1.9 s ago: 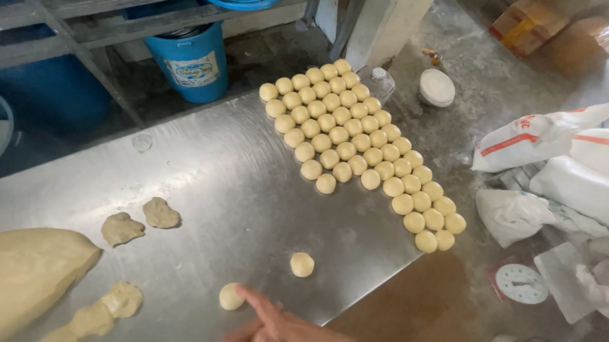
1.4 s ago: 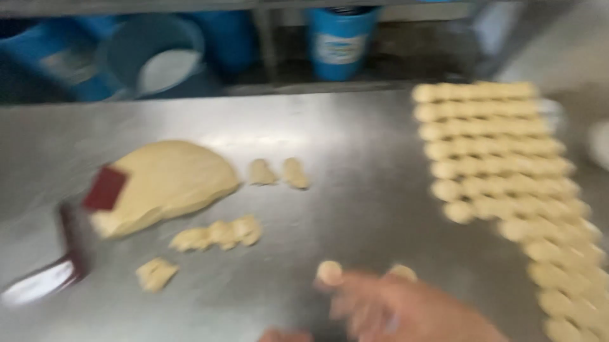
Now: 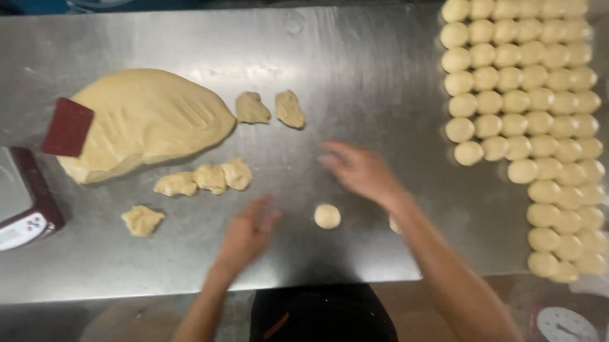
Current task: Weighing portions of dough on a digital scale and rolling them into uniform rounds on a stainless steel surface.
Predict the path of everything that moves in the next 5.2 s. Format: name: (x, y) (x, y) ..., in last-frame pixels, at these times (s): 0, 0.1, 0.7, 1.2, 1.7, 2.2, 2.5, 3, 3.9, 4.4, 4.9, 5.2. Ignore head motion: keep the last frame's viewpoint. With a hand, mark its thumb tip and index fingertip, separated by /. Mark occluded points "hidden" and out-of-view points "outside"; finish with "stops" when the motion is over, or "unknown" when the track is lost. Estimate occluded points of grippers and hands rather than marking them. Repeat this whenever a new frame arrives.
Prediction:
smooth round dough ball: (327, 217) (327, 217) (336, 223) (342, 227) (328, 227) (331, 213) (333, 204) (337, 210) (343, 221) (346, 211) stops
smooth round dough ball: (396, 223) (396, 223) (391, 220) (389, 218) (412, 211) (409, 200) (407, 193) (403, 204) (397, 222) (458, 202) (489, 163) (495, 157)
left hand: (274, 210)/(268, 191) (333, 231)/(329, 205) (349, 218)/(343, 196) (351, 238)/(349, 221) (335, 233)/(332, 209) (354, 201)/(346, 186) (342, 210)/(336, 194) (357, 214)/(358, 199) (334, 234)/(343, 222) (294, 240)/(283, 220) (299, 231)/(288, 213) (300, 228)/(290, 211)
right hand: (321, 168)/(319, 149) (385, 193)/(390, 172) (379, 201)/(390, 193) (367, 228)/(368, 218) (395, 204)/(407, 201) (385, 187)/(394, 182) (391, 194)/(400, 186) (372, 196)/(381, 188) (384, 227)/(389, 215) (441, 202)/(457, 188) (474, 163)/(494, 155) (468, 163)/(497, 145)

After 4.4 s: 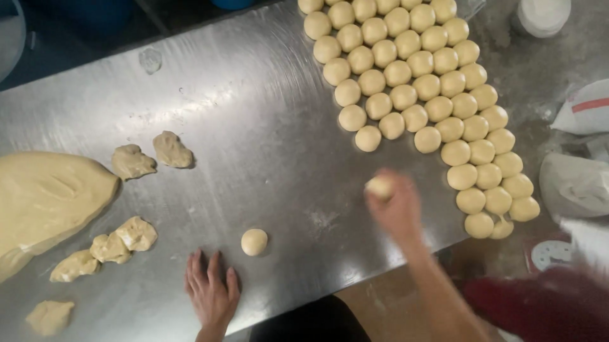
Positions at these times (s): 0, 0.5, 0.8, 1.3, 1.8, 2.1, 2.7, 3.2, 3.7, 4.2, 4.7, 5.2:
smooth round dough ball: (254, 242) (254, 242) (254, 242) (286, 212) (382, 149) stops
smooth round dough ball: (380, 188) (407, 137) (404, 132) (405, 137) stops
darker dough portion: (132, 162) (132, 162) (132, 162) (132, 162) (132, 162) (132, 162) (211, 223) (252, 252) (255, 255) (257, 259) (260, 262) (252, 234)
darker dough portion: (173, 150) (173, 150) (173, 150) (173, 150) (173, 150) (173, 150) (270, 213) (335, 227) (330, 193) (329, 216) (328, 239) (350, 205)
left hand: (230, 268)/(213, 250) (231, 257)/(216, 242) (230, 254)/(216, 240) (226, 258)/(213, 244) (231, 257)/(218, 242) (194, 225)/(182, 210) (221, 239)/(216, 216) (270, 253)/(266, 233) (268, 216)/(252, 198) (278, 233)/(270, 217) (275, 255)/(264, 234) (274, 236)/(258, 218)
right hand: (367, 191)/(379, 172) (395, 139)/(413, 126) (382, 143)/(405, 118) (280, 219)/(290, 197) (371, 154)/(392, 136) (277, 153)/(283, 123) (265, 228)/(268, 207) (326, 232)/(333, 214) (315, 194)/(328, 177) (289, 211)/(301, 194) (315, 234)/(323, 217) (337, 208)/(349, 192)

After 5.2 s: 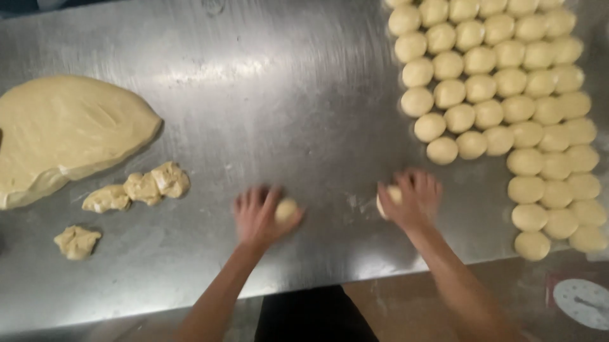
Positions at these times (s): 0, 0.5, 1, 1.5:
darker dough portion: (285, 211) (293, 221) (300, 231) (292, 220)
darker dough portion: (389, 200) (380, 210) (371, 219) (397, 213)
left hand: (305, 217)/(291, 196) (328, 203)/(324, 183) (315, 238)/(316, 218) (305, 226)/(299, 205)
right hand: (373, 201)/(388, 187) (345, 191)/(358, 175) (360, 220)/(367, 212) (383, 206)/(396, 189)

